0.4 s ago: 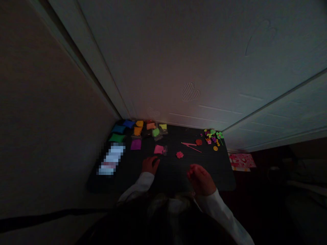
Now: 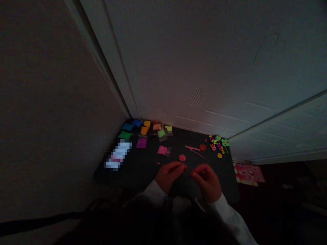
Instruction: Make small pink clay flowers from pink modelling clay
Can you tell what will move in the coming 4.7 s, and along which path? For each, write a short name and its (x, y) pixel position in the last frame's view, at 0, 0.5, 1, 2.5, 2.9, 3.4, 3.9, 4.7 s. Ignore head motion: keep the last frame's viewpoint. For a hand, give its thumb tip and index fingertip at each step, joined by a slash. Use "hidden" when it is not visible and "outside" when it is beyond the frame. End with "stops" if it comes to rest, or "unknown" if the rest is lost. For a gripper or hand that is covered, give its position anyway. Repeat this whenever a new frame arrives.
small piece of pink modelling clay: hidden (184, 172) (195, 177) (186, 184) (185, 186) (193, 180) (182, 186) (197, 174)
left hand: (184, 166)/(187, 169) (165, 164)/(165, 165) (149, 148)/(151, 148) (183, 188)/(188, 183) (184, 191)/(189, 184) (190, 182)/(194, 179) (181, 188)/(185, 185) (195, 174)/(199, 174)
right hand: (193, 173)/(195, 171) (185, 175)/(183, 173) (196, 176)/(194, 175) (183, 186)/(189, 168) (181, 186)/(185, 166) (190, 183)/(190, 166) (179, 189)/(179, 171) (198, 178)/(197, 166)

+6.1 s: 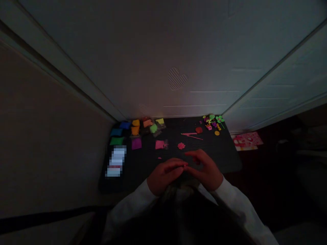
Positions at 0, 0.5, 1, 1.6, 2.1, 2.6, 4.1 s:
small piece of pink modelling clay: (184, 165) (188, 163) (183, 171) (179, 175) (186, 171) (174, 165) hidden
left hand: (183, 170)/(189, 166) (188, 166)/(195, 163) (182, 173)/(190, 170) (178, 177)/(187, 177) (185, 174)/(189, 172) (174, 169)/(175, 168) (178, 164)/(179, 162)
right hand: (185, 169)/(185, 156) (190, 166)/(188, 150) (182, 173)/(181, 157) (181, 179)/(181, 162) (189, 172)/(187, 158) (182, 168)/(179, 159) unknown

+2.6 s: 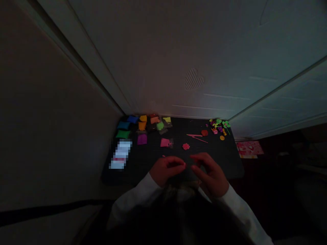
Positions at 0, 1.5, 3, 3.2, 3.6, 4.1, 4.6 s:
small piece of pink modelling clay: (184, 164) hidden (178, 162) (177, 159) (177, 161) (177, 162) hidden
left hand: (185, 168)/(186, 167) (181, 164)/(182, 161) (163, 162)/(162, 159) stops

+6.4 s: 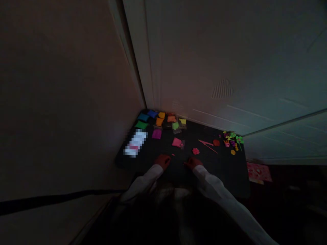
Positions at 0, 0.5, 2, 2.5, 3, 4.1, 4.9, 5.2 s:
small piece of pink modelling clay: (185, 163) (185, 164) (193, 162) (195, 161) (202, 162) (222, 163) (207, 163) (211, 161)
right hand: (188, 162)/(188, 162) (188, 165)/(189, 163) (193, 163)/(192, 161) (196, 161)/(194, 160) (202, 161)/(200, 161) (224, 163)/(220, 165) (209, 162)/(208, 163) (209, 162)/(206, 166)

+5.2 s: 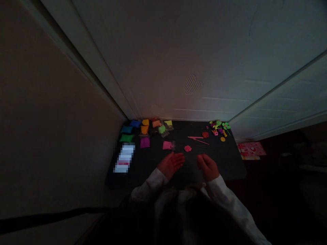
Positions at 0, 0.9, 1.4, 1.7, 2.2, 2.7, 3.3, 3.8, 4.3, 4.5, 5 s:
small piece of pink modelling clay: (199, 156) (187, 157) (180, 166) (179, 164) (174, 166) (186, 167) (182, 182) (178, 188) (184, 185) (190, 170) (186, 169)
left hand: (174, 152)/(181, 154) (170, 138)/(185, 131) (164, 139)/(179, 132) (165, 141)/(179, 135) (166, 143)/(182, 139) (179, 140)/(197, 138) (178, 140)/(198, 139) (176, 144)/(198, 143) (179, 144)/(202, 143) (183, 143)/(203, 140) (178, 143)/(197, 140)
right hand: (197, 158)/(196, 162) (194, 173)/(187, 159) (188, 181)/(181, 167) (186, 182)/(180, 166) (182, 185)/(176, 168) (196, 192)/(188, 169) (194, 221)/(182, 182) (189, 229)/(178, 187) (197, 225)/(183, 183) (202, 212)/(190, 175) (191, 205)/(184, 172)

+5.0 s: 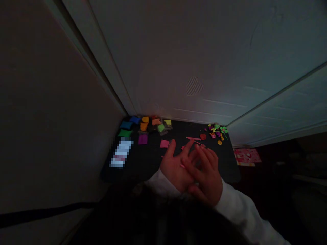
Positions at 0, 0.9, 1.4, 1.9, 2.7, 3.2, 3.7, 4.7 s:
small piece of pink modelling clay: (182, 165) (180, 171) (195, 165) (184, 163) (186, 158) (186, 156) (189, 163) (177, 166)
left hand: (176, 141)/(194, 139) (176, 144)/(196, 142) (181, 139)/(199, 132) (173, 135)/(191, 127) (166, 135)/(182, 131) (176, 135)/(191, 130) (183, 136)/(199, 133) (170, 141)/(190, 137)
right hand: (184, 200)/(180, 168) (184, 175)/(184, 169) (200, 179)/(199, 167) (192, 192)/(185, 164) (173, 189)/(171, 161) (189, 178)/(186, 153) (193, 189)/(188, 162) (182, 173)/(182, 165)

